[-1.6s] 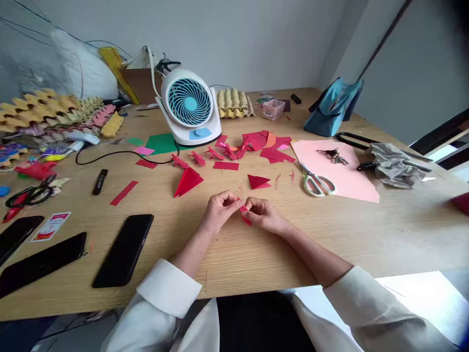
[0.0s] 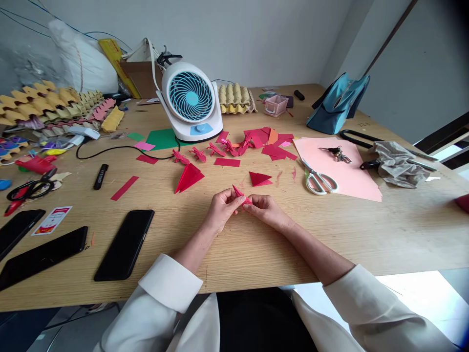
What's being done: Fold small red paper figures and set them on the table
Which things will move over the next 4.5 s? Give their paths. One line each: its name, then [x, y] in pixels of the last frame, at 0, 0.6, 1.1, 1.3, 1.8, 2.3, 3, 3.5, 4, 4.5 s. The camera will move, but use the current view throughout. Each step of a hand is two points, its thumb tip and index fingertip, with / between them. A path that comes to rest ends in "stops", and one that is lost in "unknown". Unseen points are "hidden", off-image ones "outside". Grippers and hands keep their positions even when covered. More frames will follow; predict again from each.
small red folded paper figure: [243, 198] [242, 197] [240, 197] [240, 197] [239, 197] [243, 204] [241, 210] [239, 213] stops
left hand: [247, 196]/[245, 200] [247, 196]/[243, 199] [245, 195]/[242, 199] [242, 194]/[239, 197] [240, 192]/[233, 196] [248, 204]/[243, 206] [241, 208]/[237, 211] [240, 212]/[236, 215] stops
right hand: [243, 205]/[247, 211] [241, 206]/[251, 210] [244, 200]/[250, 210] [242, 203]/[249, 211] [247, 197]/[248, 199] [247, 204]/[250, 208] [246, 210]/[246, 208] [245, 214]/[244, 214] stops

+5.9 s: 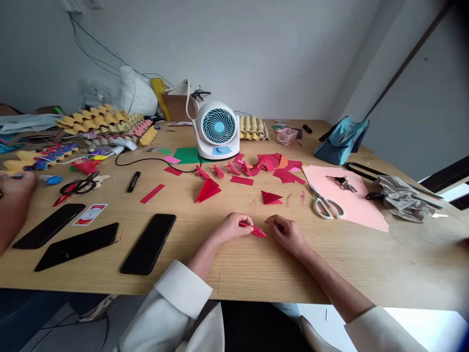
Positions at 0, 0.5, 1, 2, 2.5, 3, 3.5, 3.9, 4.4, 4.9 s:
small red folded paper figure: [254, 231] [256, 230] [253, 232] [257, 233] [256, 233] [257, 233] [257, 232] [262, 235] [263, 245] [265, 248]
left hand: [252, 229]/[251, 231] [254, 232]/[254, 234] [254, 234]/[257, 236] [254, 232]/[256, 233] [255, 232]/[257, 233] [253, 232]/[256, 233] [253, 232]/[255, 233] [256, 234]/[259, 235] [256, 244]/[260, 243] [259, 248]/[260, 255]
right hand: [270, 222]/[266, 225] [261, 231]/[261, 236] [261, 234]/[262, 238] [265, 235]/[263, 232] [262, 233]/[264, 238] [263, 233]/[263, 235] [268, 235]/[266, 232] [276, 244]/[273, 239] [273, 250]/[270, 252] [270, 254]/[268, 254]

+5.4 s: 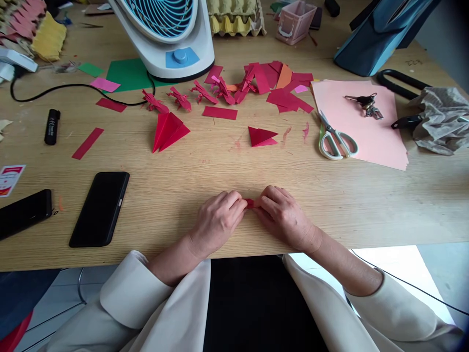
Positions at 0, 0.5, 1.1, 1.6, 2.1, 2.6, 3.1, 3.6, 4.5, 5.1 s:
left hand: [244, 207]/[243, 209] [245, 207]/[245, 208] [245, 206]/[245, 208] [245, 205]/[246, 209] [245, 206]/[246, 210] [245, 206]/[247, 209] [247, 205]/[248, 209] [247, 204]/[248, 209] [245, 203]/[248, 207] [242, 205]/[248, 201]
right hand: [257, 206]/[258, 211] [260, 209]/[258, 211] [259, 206]/[260, 210] [261, 205]/[262, 210] [266, 208]/[261, 210] [257, 206]/[257, 210] [260, 204]/[263, 211] [268, 216]/[255, 210] [270, 219]/[254, 209] [274, 217]/[258, 211]

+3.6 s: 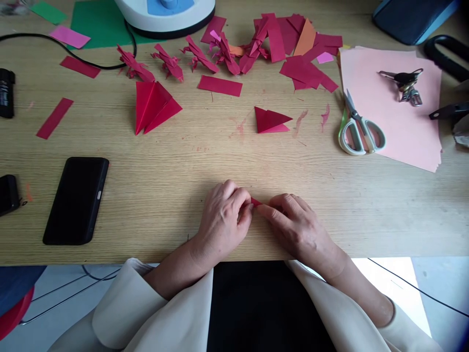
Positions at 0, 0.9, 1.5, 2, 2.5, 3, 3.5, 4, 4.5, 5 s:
small red folded paper figure: [254, 201] [255, 203] [249, 202] [254, 206] [249, 200] [251, 204] [254, 204] [255, 209] [261, 210] [263, 208]
left hand: [248, 204]/[248, 209] [246, 202]/[249, 207] [242, 203]/[249, 200] [244, 206]/[251, 208] [243, 200]/[243, 182] [251, 209]/[238, 216] [253, 211]/[238, 218] [250, 213]/[246, 219] [249, 210]/[246, 216] [252, 208]/[244, 214]
right hand: [271, 218]/[257, 211] [273, 222]/[256, 210] [278, 221]/[260, 213] [268, 214]/[261, 208] [258, 210]/[259, 213] [254, 217]/[253, 215] [251, 216]/[252, 213] [256, 212]/[257, 215] [258, 213]/[260, 214] [272, 212]/[274, 200]

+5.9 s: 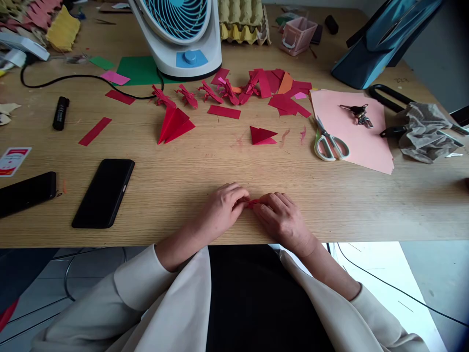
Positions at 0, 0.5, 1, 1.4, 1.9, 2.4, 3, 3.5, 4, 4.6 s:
left hand: [244, 200]/[249, 204] [246, 207]/[246, 211] [244, 205]/[245, 211] [244, 205]/[246, 208] [242, 205]/[243, 209] [242, 204]/[243, 210] [240, 205]/[240, 210] [236, 206]/[238, 209] [231, 218]/[247, 206] [229, 219]/[242, 208]

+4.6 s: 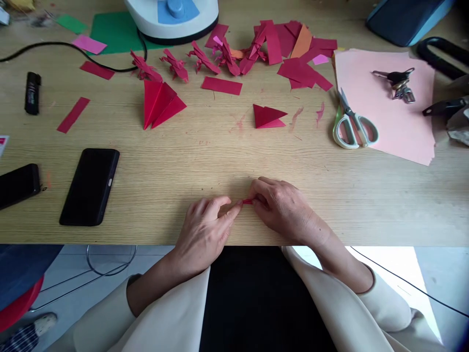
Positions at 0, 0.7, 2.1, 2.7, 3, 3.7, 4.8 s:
small red folded paper figure: [248, 201] [257, 200] [254, 197] [256, 202] [261, 199] [243, 144] [236, 155]
left hand: [226, 218]/[241, 205] [249, 228]/[254, 203] [253, 236]/[255, 205] [244, 231]/[251, 210] [246, 205]/[247, 194] [248, 148]/[241, 152] [242, 144]/[233, 152]
right hand: [260, 199]/[255, 203] [271, 209]/[262, 212] [265, 199]/[260, 199] [265, 201]/[266, 204] [262, 202]/[258, 201] [244, 143]/[249, 151] [232, 153]/[243, 161]

